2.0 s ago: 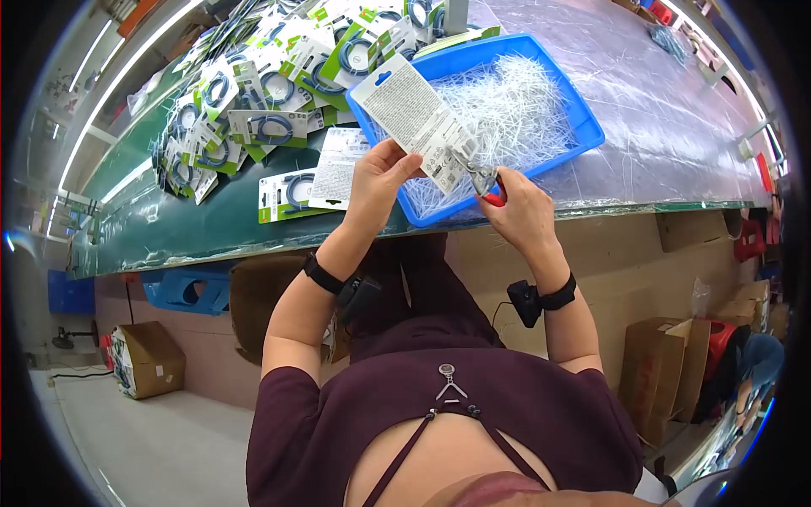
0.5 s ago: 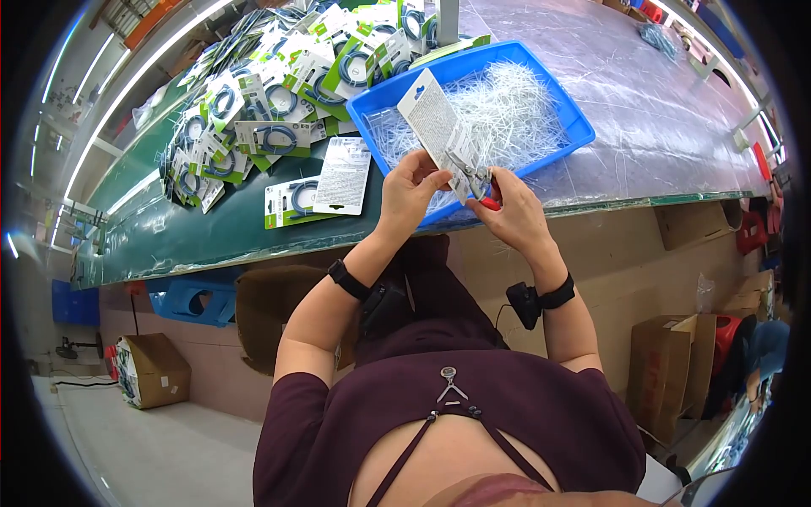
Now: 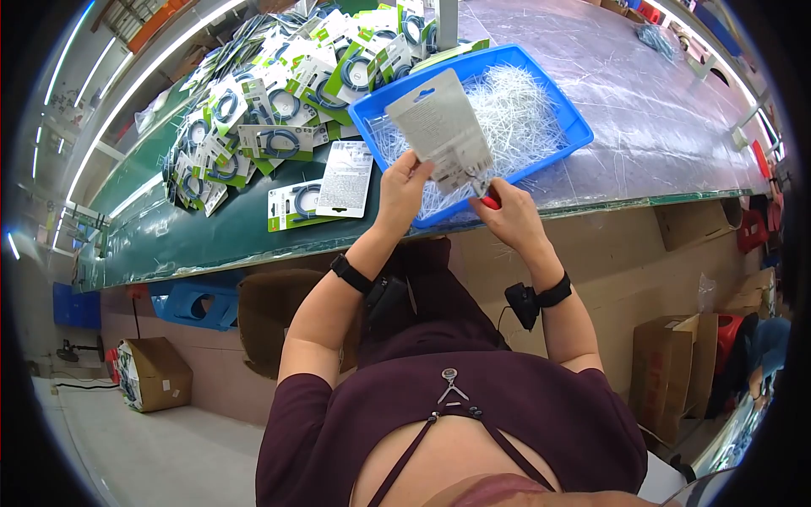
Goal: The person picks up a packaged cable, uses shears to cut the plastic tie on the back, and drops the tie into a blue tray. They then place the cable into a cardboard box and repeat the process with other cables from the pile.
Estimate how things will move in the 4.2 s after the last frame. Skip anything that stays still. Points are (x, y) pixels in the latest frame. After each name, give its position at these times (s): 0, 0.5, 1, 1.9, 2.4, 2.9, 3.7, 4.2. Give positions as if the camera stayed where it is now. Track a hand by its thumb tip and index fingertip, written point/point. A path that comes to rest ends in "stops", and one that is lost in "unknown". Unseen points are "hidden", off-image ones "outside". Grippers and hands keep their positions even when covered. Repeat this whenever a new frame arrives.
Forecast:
red-handled shears: (484, 191) (452, 201) (452, 202) (441, 184) (511, 112) (545, 173) (438, 196) (481, 189)
green and white cable package: (441, 132) (356, 170) (354, 166) (377, 184) (242, 295) hidden hidden hidden
green and white cable package: (302, 204) (302, 204) (302, 204) (302, 204) (302, 204) (302, 204) (331, 175) (413, 164)
left hand: (434, 167)/(435, 154) (372, 147)/(402, 124) (377, 142)/(405, 122) (400, 165)/(417, 146) (226, 276)/(238, 270) (309, 241)/(297, 205) (270, 168)/(352, 141) (355, 147)/(436, 136)
right hand: (474, 206)/(486, 189) (461, 217)/(468, 182) (464, 220)/(467, 182) (424, 201)/(439, 182) (510, 124)/(520, 110) (527, 181)/(533, 161) (439, 219)/(448, 179) (479, 207)/(498, 175)

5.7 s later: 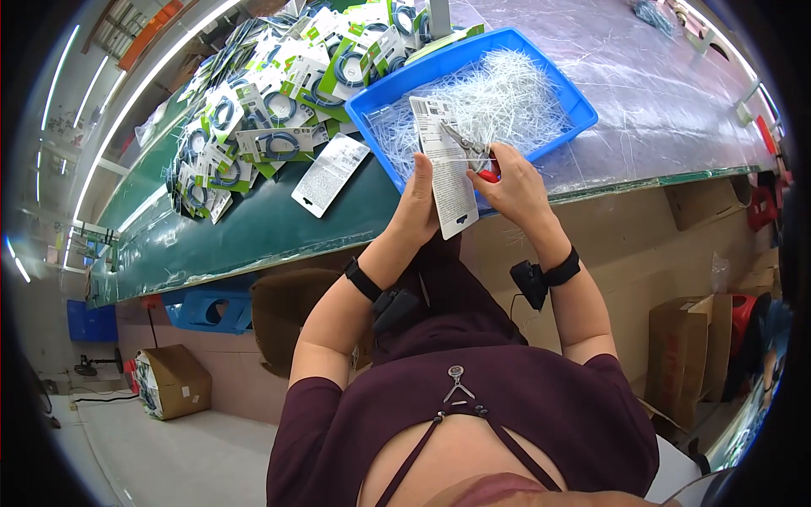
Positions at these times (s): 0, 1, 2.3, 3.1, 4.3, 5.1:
red-handled shears: (478, 156) (469, 183) (469, 155) (488, 161) (509, 95) (510, 183)
green and white cable package: (445, 165) (434, 159) (425, 144) (416, 140) (279, 264) hidden
left hand: (410, 153)/(459, 149) (407, 153)/(453, 141) (423, 157)/(413, 131) (406, 159)/(416, 134) (264, 278)/(250, 249) (326, 192)/(329, 189)
right hand: (470, 173)/(489, 152) (464, 196)/(480, 167) (473, 173)/(489, 134) (500, 178)/(503, 136) (507, 103)/(516, 89) (490, 190)/(486, 173)

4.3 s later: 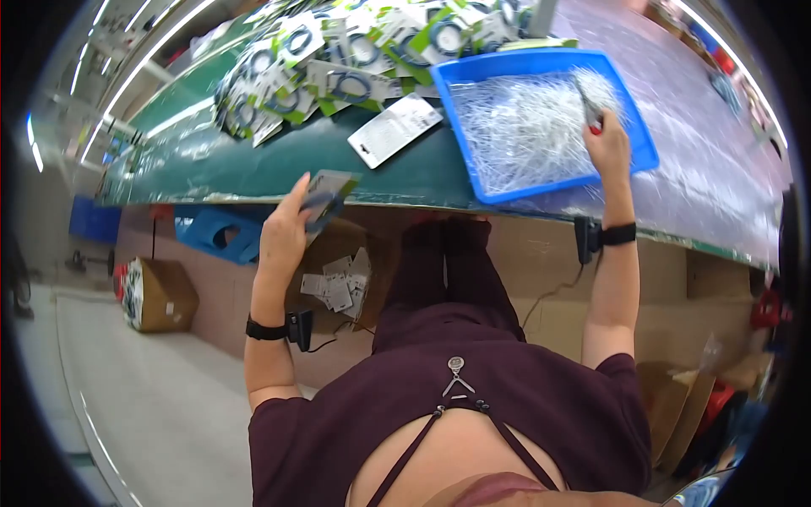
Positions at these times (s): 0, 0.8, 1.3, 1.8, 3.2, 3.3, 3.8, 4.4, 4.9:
red-handled shears: (592, 114) (580, 194) (506, 168) (548, 172) (553, 144) (552, 146) (547, 168) (542, 168) (539, 175)
green and white cable package: (395, 129) (398, 139) (439, 136) (511, 136) (530, 141) (531, 142) (526, 135) (521, 144) (510, 144)
left hand: (304, 211)/(301, 176) (388, 146)/(390, 144) (417, 141)/(418, 127) (495, 143)/(488, 123) (522, 155)/(512, 129) (521, 156)/(512, 131) (522, 147)/(510, 124) (505, 130)/(537, 134) (501, 139)/(515, 119)
right hand: (588, 121)/(600, 111) (563, 193)/(558, 177) (507, 187)/(526, 162) (544, 189)/(564, 172) (542, 159)/(564, 157) (544, 160)/(565, 157) (541, 184)/(561, 156) (535, 186)/(551, 157) (530, 192)/(546, 163)

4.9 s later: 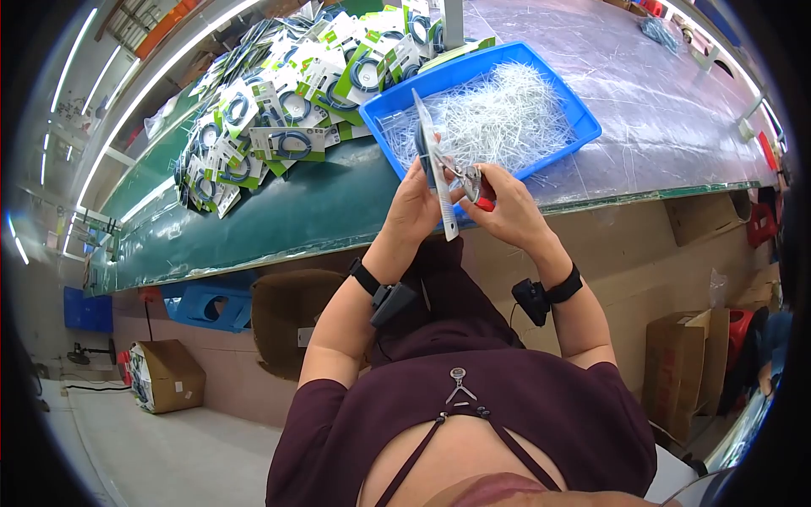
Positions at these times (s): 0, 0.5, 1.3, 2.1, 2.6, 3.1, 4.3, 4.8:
red-handled shears: (471, 184) (478, 193) (483, 164) (516, 143) (464, 151) (512, 115) (499, 206) (409, 267)
green and white cable package: (433, 164) (433, 167) (429, 151) (439, 154) (420, 179) (327, 317) hidden hidden
green and white cable package: (288, 143) (288, 143) (288, 143) (288, 143) (288, 143) (288, 143) (244, 286) (294, 382)
left hand: (425, 162)/(437, 137) (432, 166)/(417, 126) (433, 162)/(415, 140) (439, 179)/(425, 152) (423, 208)/(411, 179) (310, 294)/(302, 276) (227, 277)/(239, 255) (287, 372)/(297, 361)
right hand: (466, 203)/(475, 170) (479, 212)/(481, 195) (480, 181)/(495, 154) (489, 157)/(495, 131) (447, 156)/(441, 123) (490, 120)/(507, 121) (518, 183)/(465, 187) (415, 262)/(407, 283)

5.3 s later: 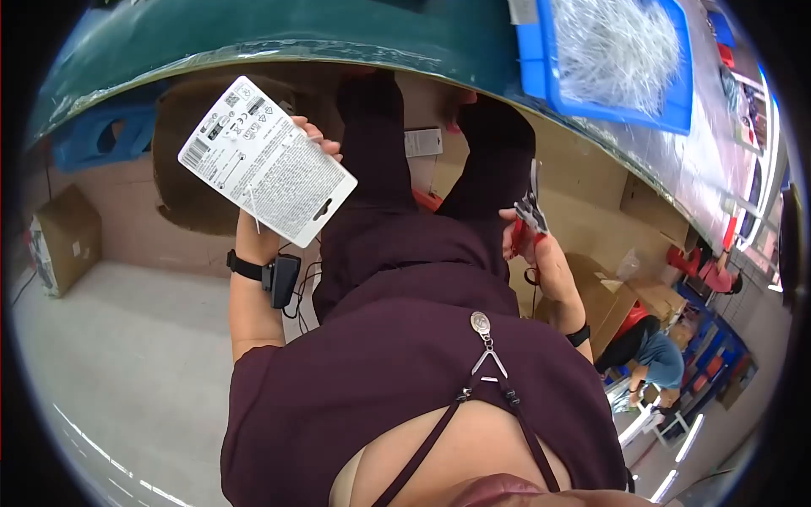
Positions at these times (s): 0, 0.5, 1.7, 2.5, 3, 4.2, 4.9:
red-handled shears: (530, 218) (585, 173) (660, 143) (641, 147) (639, 156) (687, 136) (713, 164)
green and white cable package: (267, 160) (523, 71) (621, 57) (592, 13) (605, 33) (663, 66) (656, 105)
left hand: (273, 148)/(310, 127) (581, 69)/(587, 32) (664, 84)/(648, 53) (630, 34)/(624, 10) (639, 52)/(634, 25) (673, 90)/(676, 41) (655, 127)/(668, 84)
right hand: (540, 253)/(502, 218) (566, 209)/(604, 171) (652, 171)/(662, 137) (638, 175)/(640, 135) (638, 189)/(637, 140) (668, 161)/(696, 153) (693, 172)/(705, 153)

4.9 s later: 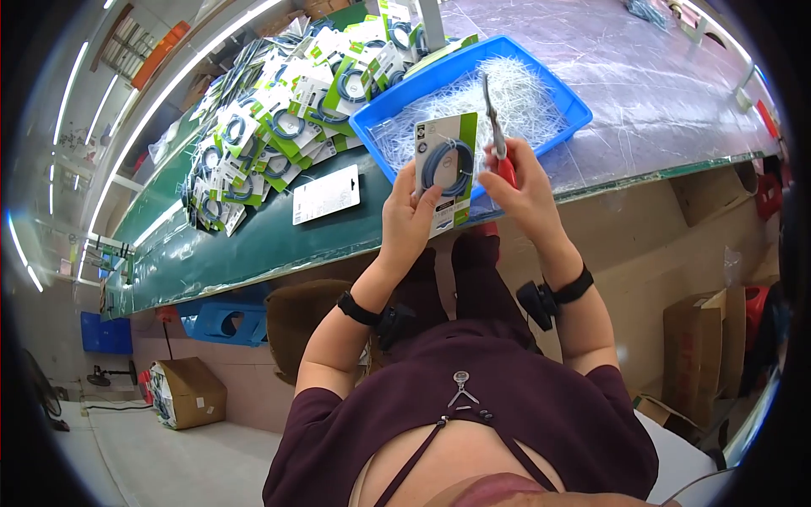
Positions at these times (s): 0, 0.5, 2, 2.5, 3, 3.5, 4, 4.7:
red-handled shears: (499, 146) (486, 124) (440, 171) (464, 174) (462, 150) (461, 155) (468, 164) (465, 178)
green and white cable package: (445, 171) (401, 215) hidden hidden hidden hidden hidden hidden
green and white cable package: (326, 194) (326, 194) (367, 161) (404, 157) (422, 157) (424, 163) (427, 160) (432, 151)
left hand: (437, 188)/(426, 160) (387, 243)/(380, 211) (364, 195)/(372, 200) (398, 183)/(395, 192) (411, 186)/(405, 194) (417, 192)/(409, 200) (412, 183)/(405, 195) (415, 185)/(410, 192)
right hand: (481, 174)/(490, 149) (454, 141)/(462, 125) (441, 193)/(454, 158) (466, 189)/(478, 161) (462, 173)/(481, 146) (460, 176)/(477, 149) (469, 188)/(485, 163) (466, 203)/(479, 171)

